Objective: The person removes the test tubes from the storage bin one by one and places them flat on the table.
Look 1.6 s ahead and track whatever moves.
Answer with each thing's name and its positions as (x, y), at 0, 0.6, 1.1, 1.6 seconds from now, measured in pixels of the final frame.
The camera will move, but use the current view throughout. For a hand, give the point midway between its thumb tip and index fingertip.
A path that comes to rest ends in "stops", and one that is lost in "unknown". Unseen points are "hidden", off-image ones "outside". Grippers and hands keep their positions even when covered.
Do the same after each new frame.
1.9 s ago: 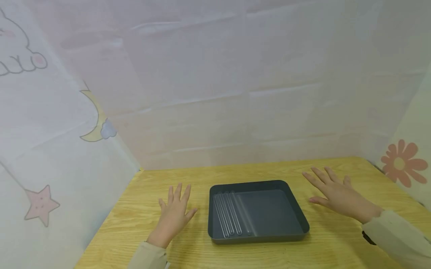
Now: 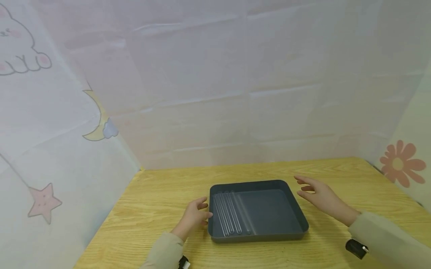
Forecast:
right hand: (301, 187) (294, 187) (284, 190) (275, 193)

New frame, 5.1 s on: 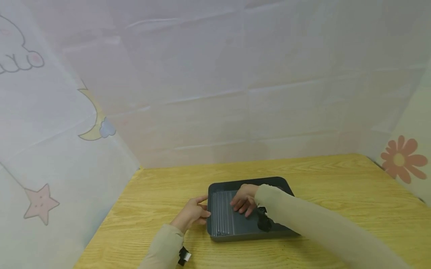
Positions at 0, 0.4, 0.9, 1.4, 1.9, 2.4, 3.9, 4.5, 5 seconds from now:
clear glass test tube: (232, 211) (232, 211) (235, 211) (246, 203) (255, 202) (264, 202) (287, 201) (295, 201) (303, 200)
right hand: (235, 206) (234, 204) (235, 201) (243, 191) (253, 188) (260, 189) (283, 186) (291, 185) (301, 186)

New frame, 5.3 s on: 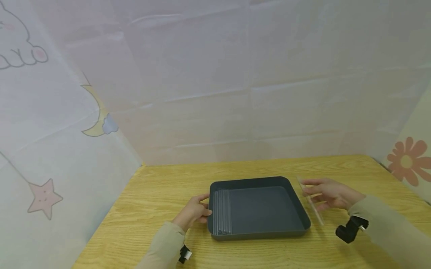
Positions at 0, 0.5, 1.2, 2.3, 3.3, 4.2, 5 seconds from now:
right hand: (308, 188) (311, 190) (313, 188) (317, 189) (293, 178) (270, 179) (257, 182)

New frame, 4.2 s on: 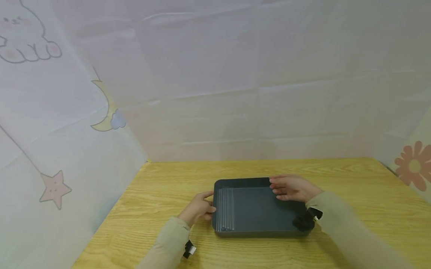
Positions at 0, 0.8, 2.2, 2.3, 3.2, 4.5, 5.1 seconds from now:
clear glass test tube: (232, 209) (232, 209) (232, 209) (232, 209) (231, 209) (248, 204) (253, 203)
right hand: (274, 179) (261, 181) (242, 197) (241, 198) (235, 198) (246, 190) (251, 188)

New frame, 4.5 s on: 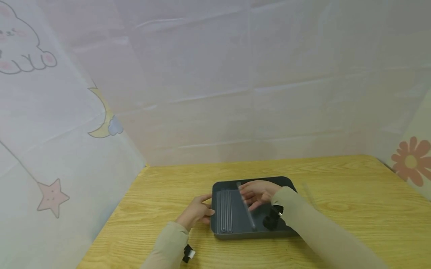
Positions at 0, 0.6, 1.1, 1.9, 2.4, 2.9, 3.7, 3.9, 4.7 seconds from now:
clear glass test tube: (246, 205) (252, 205) (257, 204) (265, 203) (273, 203) (280, 204) (291, 203) (294, 203) (305, 202)
right hand: (245, 191) (249, 190) (254, 188) (261, 187) (269, 186) (277, 188) (288, 188) (291, 187) (302, 185)

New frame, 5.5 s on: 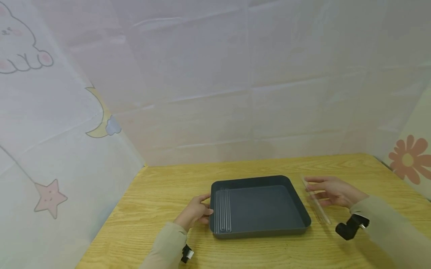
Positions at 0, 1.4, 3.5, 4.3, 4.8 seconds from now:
clear glass test tube: (316, 200) (325, 204) (324, 205) (324, 205) hidden
right hand: (312, 184) (325, 187) unknown

